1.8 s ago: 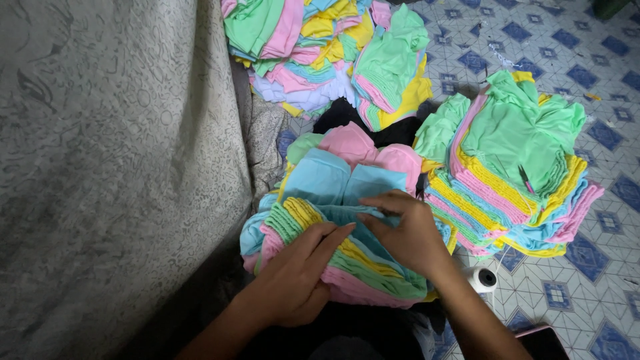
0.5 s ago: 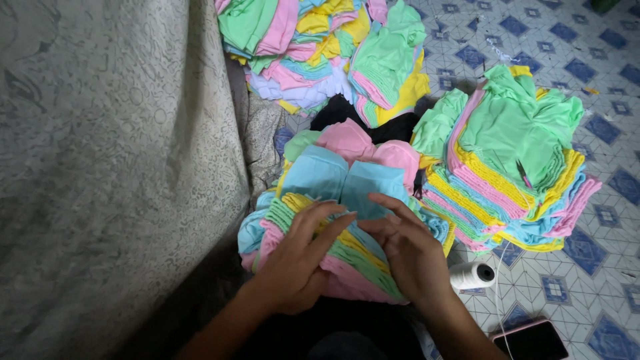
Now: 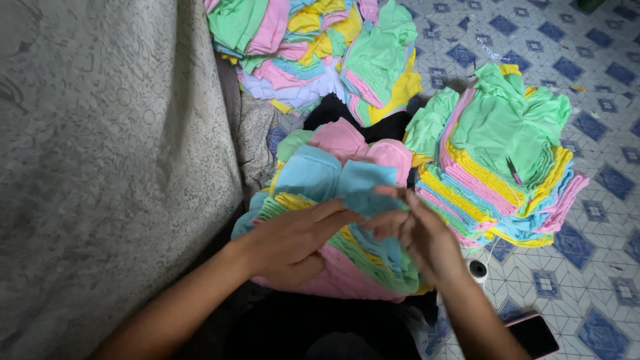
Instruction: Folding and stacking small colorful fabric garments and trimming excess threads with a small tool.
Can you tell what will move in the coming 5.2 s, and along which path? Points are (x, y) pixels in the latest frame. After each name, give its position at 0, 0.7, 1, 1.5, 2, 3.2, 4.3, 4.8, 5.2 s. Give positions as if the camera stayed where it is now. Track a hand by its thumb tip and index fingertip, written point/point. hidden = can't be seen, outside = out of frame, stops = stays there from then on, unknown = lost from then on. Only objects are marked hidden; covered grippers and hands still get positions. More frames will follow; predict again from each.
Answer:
needle with white thread: hidden hidden (493, 148) (428, 203) (349, 271) (353, 270) (351, 275) hidden hidden
left hand: (321, 254)/(361, 216) (333, 264)/(365, 213) (336, 262)/(363, 205) (343, 249)/(356, 196) (341, 249)/(353, 196) (347, 254)/(357, 202) (347, 264)/(364, 211) (347, 263)/(361, 214) (342, 252)/(356, 214)
right hand: (412, 193)/(376, 189) (498, 164)/(498, 168) (490, 154)/(488, 149) (361, 297)/(363, 292) (349, 294)/(353, 291) (362, 284)/(358, 275) (358, 283)/(355, 276) (360, 268)/(353, 264) (351, 258)/(355, 218)

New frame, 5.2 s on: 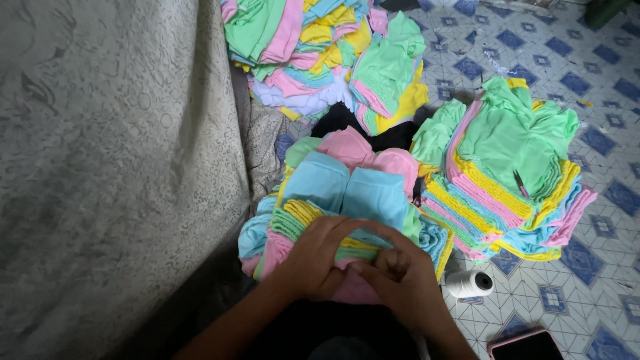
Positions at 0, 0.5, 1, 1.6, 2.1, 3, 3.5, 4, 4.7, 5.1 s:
needle with white thread: hidden hidden hidden hidden (359, 232) (359, 233) (391, 242) (595, 211) (398, 244) (401, 240)
left hand: (346, 260)/(362, 222) (351, 251)/(359, 222) (338, 264)/(357, 235) (332, 262)/(351, 234) (335, 253)/(355, 230) (344, 252)/(359, 225) (345, 247)/(365, 228) (356, 256)/(373, 237) (358, 251)/(369, 225) (356, 256)/(372, 229)
right hand: (355, 266)/(360, 226) (359, 255)/(361, 245) (358, 258)/(358, 245) (364, 240)/(356, 230) (365, 233)/(360, 232) (361, 235)/(370, 249) (401, 237)/(390, 241) (639, 206)/outside (402, 241)/(424, 260) (376, 227)/(394, 250)

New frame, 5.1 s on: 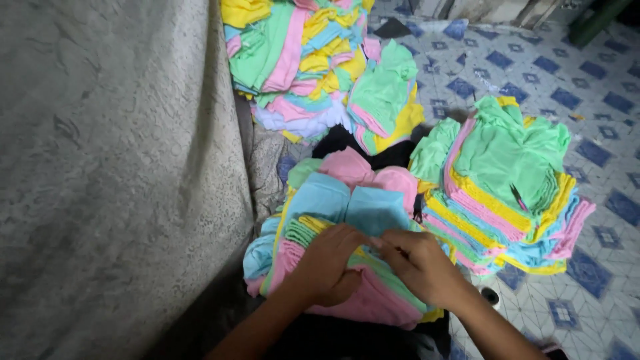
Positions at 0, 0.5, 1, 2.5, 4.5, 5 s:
needle with white thread: (400, 255) (402, 249) (397, 246) (377, 247) hidden hidden
left hand: (357, 272)/(372, 246) (371, 275)/(377, 246) (352, 274)/(365, 252) (354, 272)/(366, 253) (357, 295)/(362, 279) (352, 279)/(353, 280)
right hand: (375, 243)/(394, 266) (380, 254)/(417, 268) (379, 257)/(401, 263) (391, 240)/(381, 237) unknown

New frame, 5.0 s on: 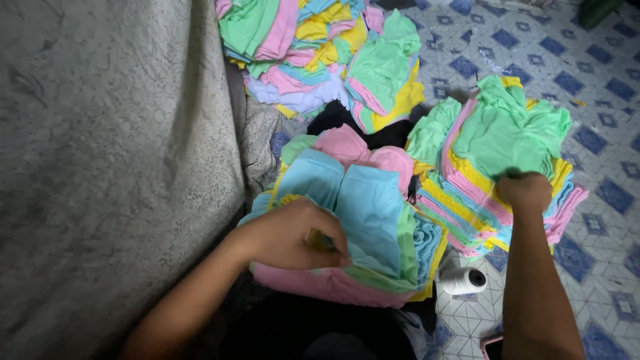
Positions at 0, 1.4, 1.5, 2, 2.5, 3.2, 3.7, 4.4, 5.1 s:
pink-handled thread snips: (512, 175) hidden hidden hidden (416, 234) (428, 246) (432, 241) (523, 235) (565, 192)
needle with white thread: hidden hidden hidden hidden hidden (381, 215) (392, 241) (434, 234) hidden
left hand: (344, 261)/(345, 262) (362, 230)/(364, 228) (362, 229)/(365, 227) (362, 227)/(365, 225) (380, 213)/(383, 213) (376, 220)/(379, 224) (387, 236)/(385, 241) (401, 228)/(399, 236) outside/(451, 333)
right hand: (503, 178)/(513, 185) (357, 246)/(356, 249) (358, 242)/(368, 260) (359, 240)/(379, 264) (377, 228)/(374, 227) (391, 223)/(389, 219) (376, 255)/(410, 257) (456, 250)/(480, 251) (539, 186)/(562, 180)

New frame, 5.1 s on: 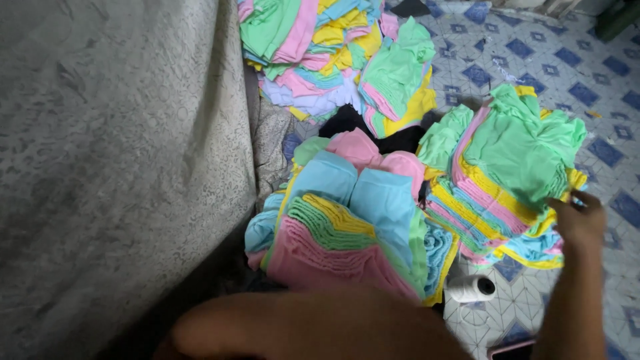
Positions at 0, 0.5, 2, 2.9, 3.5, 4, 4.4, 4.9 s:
stack of pastel shorts (pink, green, yellow, blue): (347, 230) (348, 232) (385, 182) (424, 87) (355, 267) (355, 242) stops
pink-handled thread snips: (577, 203) hidden (544, 200) stops
left hand: outside/(461, 337) (354, 258)/(372, 220) (438, 316)/(450, 207) (406, 39)/(429, 6) outside/(316, 317) (334, 219)/(345, 194) (363, 230)/(374, 200) (368, 224)/(375, 206)
right hand: (550, 196)/(574, 191) (500, 189)/(502, 181) (405, 171)/(397, 157) (535, 47)/(566, 51) (409, 342)/(364, 307) (395, 227)/(390, 200) (401, 228)/(397, 219) (405, 234)/(399, 228)

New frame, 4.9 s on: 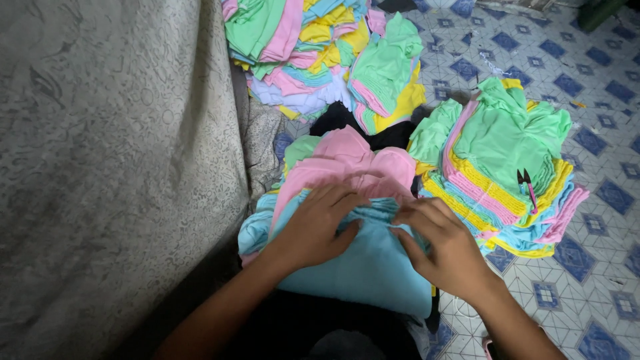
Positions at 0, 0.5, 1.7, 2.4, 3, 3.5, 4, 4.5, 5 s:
left hand: (359, 220)/(365, 202) (375, 253)/(397, 226) (354, 245)/(374, 219) (362, 257)/(383, 218) (327, 262)/(352, 232) (354, 243)/(370, 208) (349, 248)/(373, 216) (345, 242)/(366, 207) (332, 253)/(362, 217)
right hand: (396, 229)/(389, 223) (393, 251)/(399, 217) (382, 243)/(380, 223) (369, 252)/(388, 231) (378, 213)/(372, 203) (383, 218)/(383, 205) (376, 238)/(392, 218) (408, 220)/(380, 203) (374, 211)/(366, 207)

